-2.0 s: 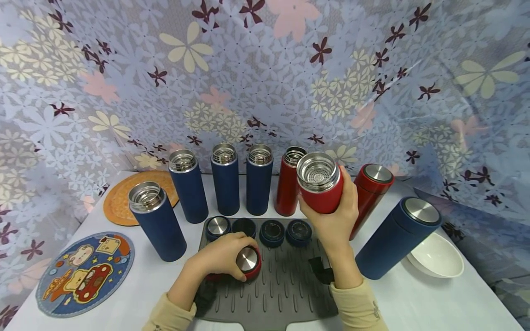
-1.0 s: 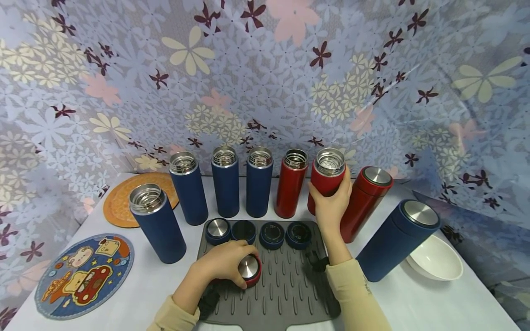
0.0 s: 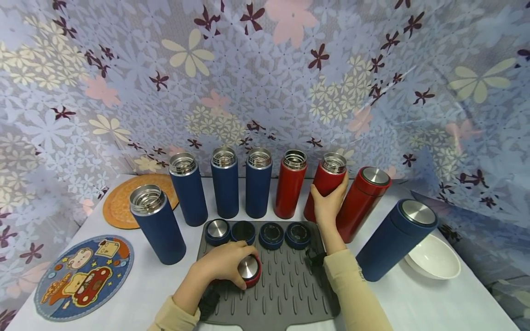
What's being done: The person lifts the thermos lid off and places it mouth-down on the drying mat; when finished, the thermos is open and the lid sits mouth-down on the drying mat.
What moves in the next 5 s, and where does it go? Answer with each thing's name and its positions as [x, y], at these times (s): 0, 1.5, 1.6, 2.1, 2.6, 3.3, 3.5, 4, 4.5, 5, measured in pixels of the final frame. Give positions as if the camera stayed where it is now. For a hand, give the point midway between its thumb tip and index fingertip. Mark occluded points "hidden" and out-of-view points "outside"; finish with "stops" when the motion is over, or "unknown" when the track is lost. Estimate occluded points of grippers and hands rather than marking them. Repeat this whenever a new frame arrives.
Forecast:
red thermos: [359, 208] [353, 197] [349, 195] [298, 213] [291, 226] [286, 227] [285, 227] [293, 218] stops
red lid with steel top: [373, 180] [369, 174] [362, 173] [261, 204] [238, 226] [237, 226] [236, 226] [238, 222] [241, 225] [240, 227]
left hand: [259, 271] [259, 262] [260, 254] [244, 212] [252, 214] [246, 214] [245, 214] [252, 213] [249, 226] [244, 209]
right hand: [335, 177] [360, 183] [353, 182] [287, 205] [267, 222] [261, 223] [260, 224] [268, 219] stops

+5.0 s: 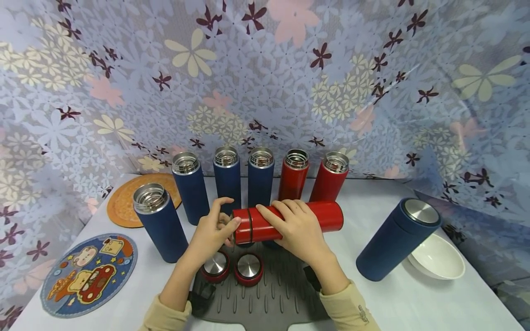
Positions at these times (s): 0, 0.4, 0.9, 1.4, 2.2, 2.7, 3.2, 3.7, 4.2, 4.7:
red thermos: [296, 220] [299, 219] [298, 219] [298, 219] [300, 222] [301, 223] [299, 221] [297, 218] [349, 189] [361, 202]
red lid with steel top: [242, 226] [245, 223] [243, 224] [243, 224] [244, 222] [244, 223] [243, 223] [232, 218] [233, 218] [237, 222]
left hand: [246, 208] [252, 227] [248, 214] [251, 225] [251, 221] [249, 217] [252, 225] [243, 215] [243, 214] [248, 219]

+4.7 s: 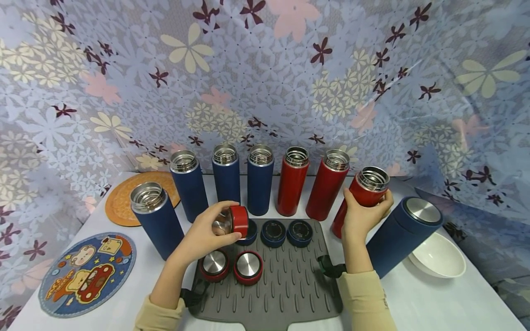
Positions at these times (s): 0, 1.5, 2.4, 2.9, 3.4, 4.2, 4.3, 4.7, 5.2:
red lid with steel top: [236, 222] [279, 265] stops
blue thermos: [395, 243] [395, 243] [395, 243] [392, 242] [382, 237] [311, 225] [307, 224] [296, 221] [291, 222]
blue lid with steel top: [420, 214] [420, 214] [420, 214] [419, 214] [397, 209] [256, 225] [251, 224] [239, 220] [237, 222]
left hand: [248, 218] [291, 262] [291, 262] [291, 264] [290, 255] [253, 220] [253, 220] [256, 208] [245, 206]
right hand: [371, 186] [387, 178] [431, 197] [393, 228] [379, 229] [285, 225] [281, 223] [269, 220] [265, 220]

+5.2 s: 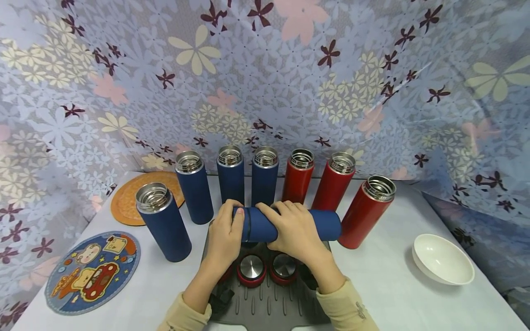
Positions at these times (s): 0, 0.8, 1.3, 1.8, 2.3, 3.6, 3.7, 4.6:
blue thermos: [296, 225] [292, 220] [301, 218] [301, 219] [301, 218] [304, 215] [303, 216] [306, 220]
left hand: [249, 208] [244, 209] [259, 221] [256, 223] [254, 216] [253, 213] stops

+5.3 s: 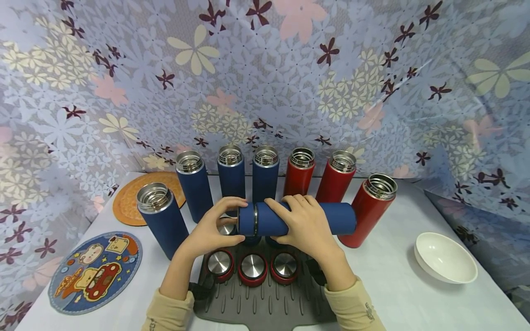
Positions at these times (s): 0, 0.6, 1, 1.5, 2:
blue thermos: [306, 219] [303, 215] [332, 204] [387, 242] [390, 243]
blue lid with steel top: [246, 220] [231, 212] [235, 216] [251, 224] [300, 246]
left hand: [253, 219] [238, 202] [243, 206] [261, 214] [312, 242]
right hand: [275, 219] [279, 213] [332, 204] [399, 225] [401, 226]

